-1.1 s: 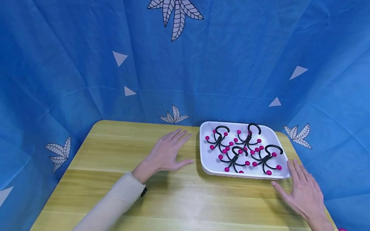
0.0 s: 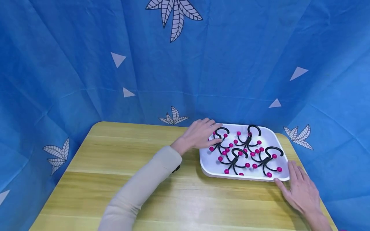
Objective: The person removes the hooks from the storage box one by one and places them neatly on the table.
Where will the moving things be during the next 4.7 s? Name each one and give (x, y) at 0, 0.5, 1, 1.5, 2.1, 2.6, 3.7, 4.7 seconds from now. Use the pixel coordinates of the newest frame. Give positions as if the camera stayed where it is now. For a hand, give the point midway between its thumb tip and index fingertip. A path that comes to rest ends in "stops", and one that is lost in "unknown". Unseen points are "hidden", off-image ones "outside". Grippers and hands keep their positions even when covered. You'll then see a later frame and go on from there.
black hook hanger with pink tips: (219, 141) (219, 141) (219, 141) (218, 142) (217, 141) (216, 139) (204, 133) (182, 133)
left hand: (222, 132) (227, 130) (225, 130) (224, 130) (224, 128) (222, 127) (208, 119) (185, 120)

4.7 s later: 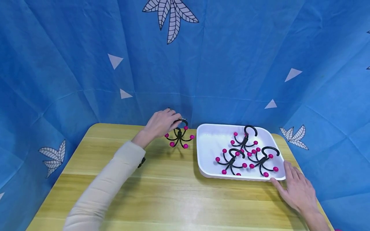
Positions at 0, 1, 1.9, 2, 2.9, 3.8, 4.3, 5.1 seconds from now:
left hand: (182, 121) (180, 123) (196, 125) (200, 127) (230, 142) (238, 151) stops

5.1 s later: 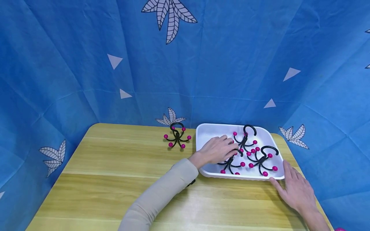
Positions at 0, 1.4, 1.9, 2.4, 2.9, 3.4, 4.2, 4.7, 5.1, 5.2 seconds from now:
black hook hanger with pink tips: (230, 161) (222, 152) (207, 151) (191, 152) (179, 160) (176, 164) stops
left hand: (237, 150) (228, 140) (212, 139) (195, 139) (181, 148) (178, 151) (179, 151) (187, 149) (206, 152) (212, 153)

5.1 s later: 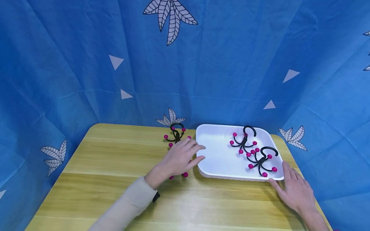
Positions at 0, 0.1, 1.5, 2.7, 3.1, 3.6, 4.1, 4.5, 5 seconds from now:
black hook hanger with pink tips: (262, 161) (262, 161) (262, 161) (262, 161) (262, 161) (262, 163) (258, 162) (253, 158) (246, 157)
left hand: (205, 153) (211, 153) (263, 153) (272, 152) (272, 152) (271, 151) (269, 150) (264, 146) (258, 144)

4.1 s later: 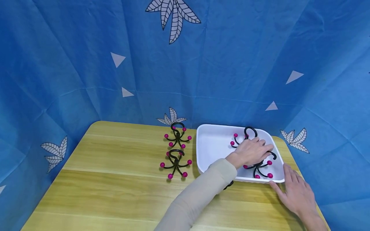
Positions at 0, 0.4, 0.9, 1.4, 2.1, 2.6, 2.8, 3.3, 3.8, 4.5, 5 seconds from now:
black hook hanger with pink tips: (258, 164) (254, 160) (247, 158) (239, 154) (223, 146) (211, 135) (204, 130) (181, 129) (160, 128) (149, 134) (146, 134)
left hand: (270, 151) (265, 148) (259, 145) (249, 140) (231, 131) (217, 119) (210, 115) (185, 113) (163, 113) (150, 120) (146, 121)

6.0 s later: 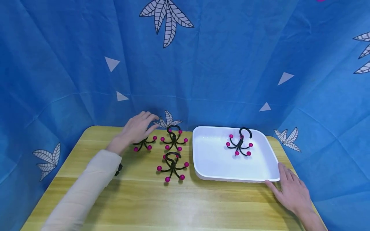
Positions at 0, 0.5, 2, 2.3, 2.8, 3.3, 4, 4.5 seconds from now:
left hand: (161, 123) (190, 127) (246, 135) (245, 134) (250, 128) (251, 132) (249, 134) (247, 134)

